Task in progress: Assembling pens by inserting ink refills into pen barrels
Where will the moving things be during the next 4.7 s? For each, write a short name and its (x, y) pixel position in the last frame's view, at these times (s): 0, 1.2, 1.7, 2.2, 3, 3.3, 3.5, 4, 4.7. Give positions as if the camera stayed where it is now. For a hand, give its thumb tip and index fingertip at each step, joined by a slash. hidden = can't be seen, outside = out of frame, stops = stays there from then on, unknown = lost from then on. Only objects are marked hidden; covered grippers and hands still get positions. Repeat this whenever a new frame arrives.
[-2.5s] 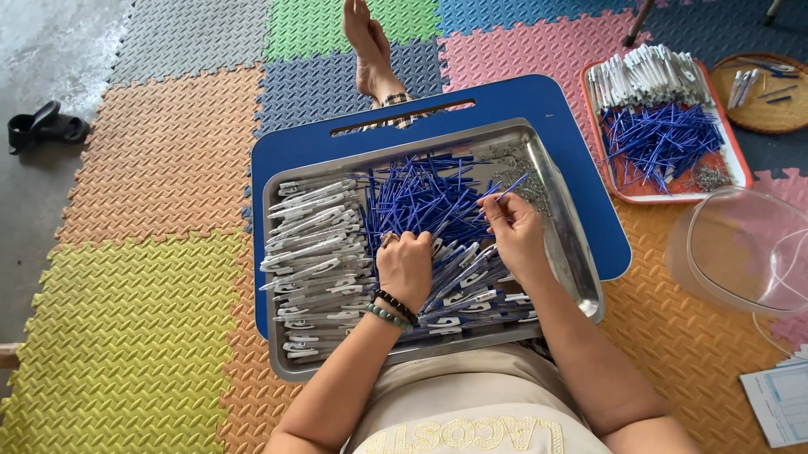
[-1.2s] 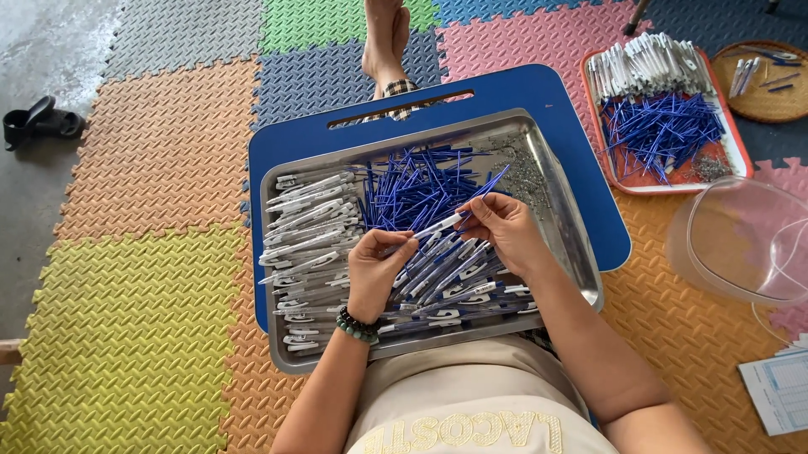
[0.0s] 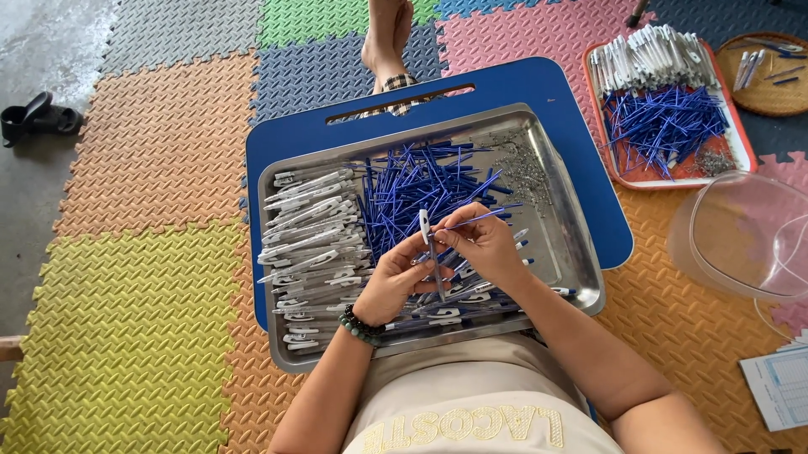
clear pen barrel with white clip: (432, 252) (430, 251) (443, 263) (442, 277) (414, 274) (413, 278) (410, 281) (399, 246) (288, 239)
blue ink refill: (477, 218) (467, 199) hidden hidden hidden hidden hidden hidden hidden
blue ink refill: hidden hidden hidden hidden (439, 239) (444, 237) (452, 224) (488, 192) (557, 160)
blue pen plunger: hidden hidden (447, 219) (488, 190) hidden hidden hidden hidden hidden
left hand: (431, 262)/(433, 229) (430, 263)/(431, 225) (439, 276)/(444, 236) (437, 287)/(450, 247) (411, 260)/(422, 247) (412, 263)/(422, 249) (408, 267)/(418, 252) (389, 239)/(386, 226) (285, 230)/(271, 225)
right hand: (438, 236)/(446, 228) (441, 223)/(458, 185) (448, 213)/(448, 222) (507, 173)/(496, 175) (453, 222)/(444, 218) (458, 219)/(437, 213) (472, 203)/(452, 201) (488, 187)/(482, 189) (551, 153)/(550, 159)

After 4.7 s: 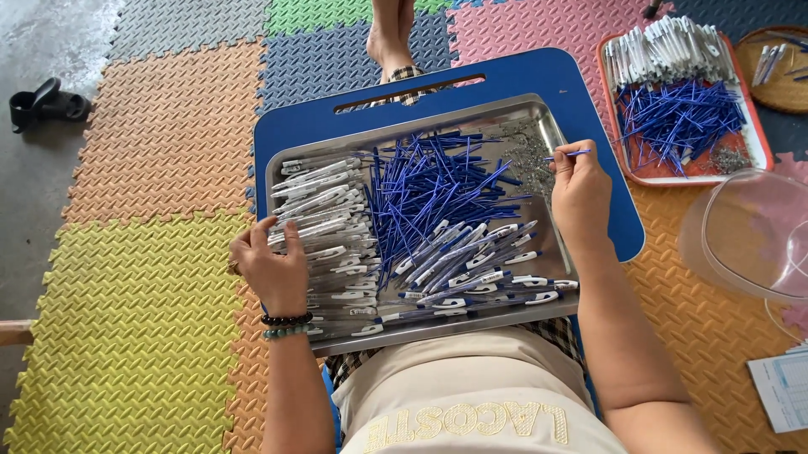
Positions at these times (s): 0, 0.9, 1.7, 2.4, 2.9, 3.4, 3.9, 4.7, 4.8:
clear pen barrel with white clip: hidden (473, 253) (421, 230) (421, 244) (420, 237) (423, 236) (424, 234) (429, 242) (434, 246)
blue ink refill: (566, 155) hidden (461, 222) (466, 193) (463, 199) (462, 205) (461, 215) hidden hidden
left hand: (290, 223)/(276, 218) (395, 238)/(400, 216) (420, 232)/(422, 214) (417, 236)/(420, 216) (417, 232)/(419, 207) (422, 236)/(417, 204) (424, 235)/(415, 204) (428, 241)/(422, 209) (434, 247)/(431, 214)
right hand: (559, 148)/(559, 154) (499, 236)/(493, 229) (442, 216)/(434, 209) (446, 200)/(440, 200) (437, 213)/(440, 208) (431, 218)/(437, 211) (426, 222)/(436, 218) (444, 197)/(453, 167) (448, 189)/(436, 198)

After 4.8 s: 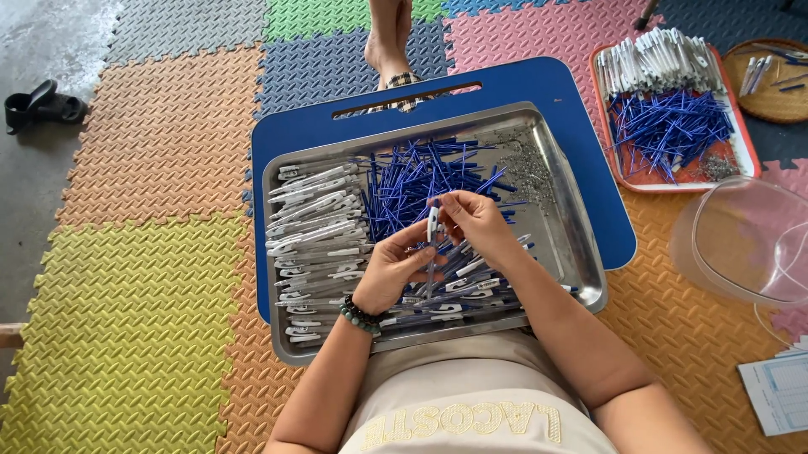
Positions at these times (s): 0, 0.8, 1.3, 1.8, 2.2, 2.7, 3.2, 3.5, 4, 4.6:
clear pen barrel with white clip: (432, 250) (432, 272) (426, 273) (352, 226) (303, 227) hidden hidden hidden hidden hidden
clear pen barrel with white clip: hidden hidden hidden hidden hidden hidden hidden hidden (415, 262) (432, 259)
blue ink refill: hidden hidden (446, 213) (492, 174) (550, 153) (540, 157) (506, 176) (497, 181) (496, 183) (487, 187)
left hand: (431, 251)/(429, 219) (433, 270)/(439, 231) (426, 257)/(431, 229) (338, 213)/(349, 198) (290, 225)/(284, 226) (410, 255)/(412, 251) (414, 268)/(406, 261) (415, 270)/(411, 267) (404, 271)/(406, 263) (425, 251)/(415, 228)
right hand: (445, 193)/(433, 203) (486, 169)/(476, 173) (451, 199)/(444, 206) (486, 170)/(489, 173) (538, 150)/(542, 154) (528, 158)/(529, 158) (502, 175)/(504, 173) (492, 182)/(494, 182) (484, 186)/(485, 187) (481, 193)/(473, 194)

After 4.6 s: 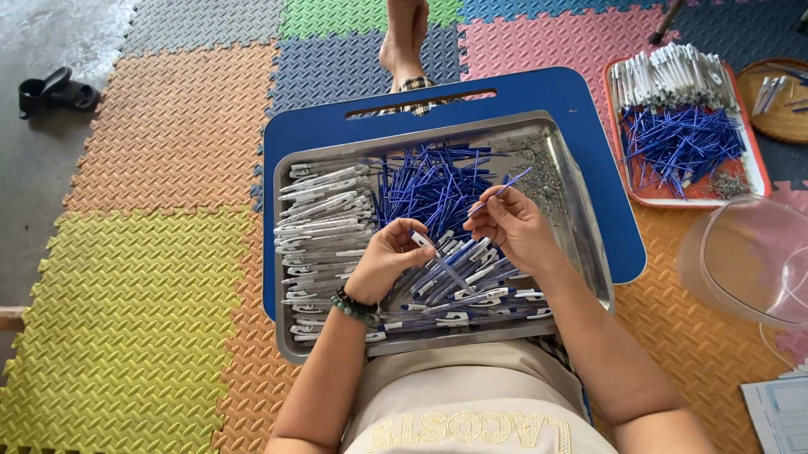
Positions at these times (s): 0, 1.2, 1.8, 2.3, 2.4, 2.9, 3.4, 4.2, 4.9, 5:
clear pen barrel with white clip: (441, 261) (434, 255) (433, 256) (428, 262) (433, 269) (433, 288) (418, 266) (414, 280) (314, 221) hidden
blue ink refill: (500, 192) (474, 243) (470, 253) hidden hidden hidden hidden hidden hidden hidden
blue ink refill: hidden hidden hidden hidden hidden hidden hidden (453, 228) (588, 166) (587, 165)
blue pen plunger: hidden hidden hidden hidden (441, 223) (471, 209) hidden hidden hidden hidden
left hand: (434, 253)/(425, 230) (424, 237)/(427, 215) (426, 234)/(428, 217) (423, 238)/(427, 221) (429, 244)/(435, 228) (438, 263)/(448, 249) (416, 237)/(428, 232) (418, 248)/(427, 248) (292, 213)/(287, 211) (298, 217)/(294, 215)
right hand: (494, 197)/(486, 198) (440, 249)/(446, 244) (432, 249)/(439, 242) (460, 209)/(455, 200) (453, 215)/(446, 217) (484, 192)/(473, 189) (452, 219)/(435, 227) (463, 219)/(451, 222) (585, 163)/(580, 158) (586, 162)/(580, 160)

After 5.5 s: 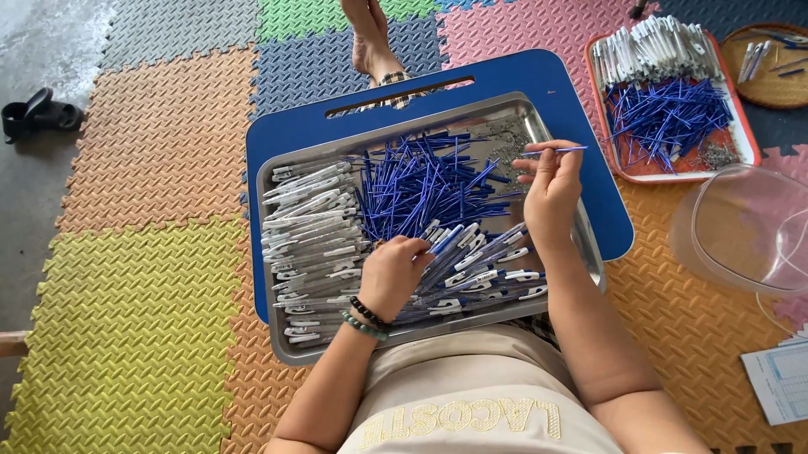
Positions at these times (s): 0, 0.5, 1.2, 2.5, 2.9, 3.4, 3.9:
clear pen barrel with white clip: hidden (433, 243) (429, 243) (424, 247) (425, 252) (402, 243) (406, 247)
blue ink refill: (553, 151) (511, 166) (472, 205) (465, 192) hidden hidden hidden
left hand: (431, 257)/(429, 249) (416, 267)/(422, 252) (429, 243)/(429, 217) (423, 247)/(422, 223) (424, 253)/(424, 226) (399, 242)/(396, 211) (403, 242)/(401, 217)
right hand: (554, 149)/(546, 146) (489, 171)/(493, 169) (439, 222)/(449, 213) (437, 219)/(449, 179) (443, 199)/(442, 198) (421, 242)/(441, 242) (424, 227)/(427, 226)

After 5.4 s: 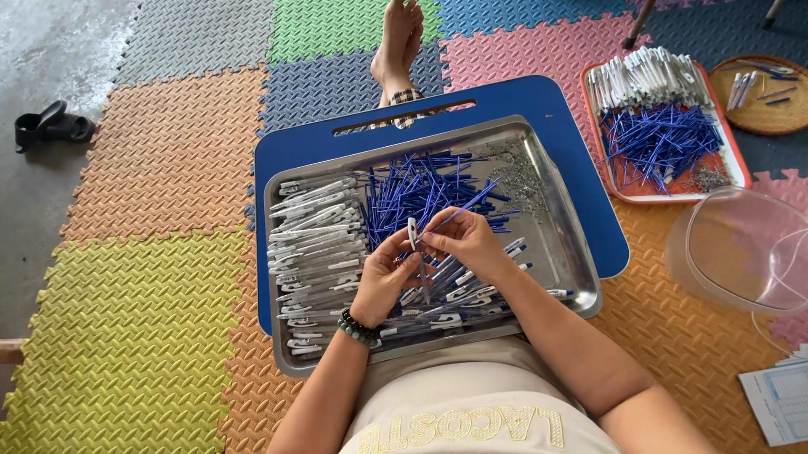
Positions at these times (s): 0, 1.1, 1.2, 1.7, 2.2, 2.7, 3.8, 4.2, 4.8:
clear pen barrel with white clip: (419, 259) (418, 255) (417, 254) (419, 259) (405, 260) (428, 281) (368, 243) (377, 244) (416, 250)
blue ink refill: (460, 211) (456, 247) (455, 248) (452, 255) hidden hidden hidden hidden hidden
left hand: (417, 254)/(413, 228) (416, 256)/(404, 225) (417, 255)/(404, 225) (419, 258)/(408, 230) (404, 255)/(398, 228) (431, 278)/(433, 248) (356, 235)/(346, 214) (371, 237)/(360, 214) (415, 247)/(413, 218)
right hand: (427, 237)/(430, 229) (420, 250)/(430, 248) (420, 251)/(429, 248) (418, 253)/(425, 250) (429, 246)/(439, 198) (429, 226)/(433, 239) (412, 231)/(414, 229) (405, 261)/(416, 259) (421, 229)/(427, 224)

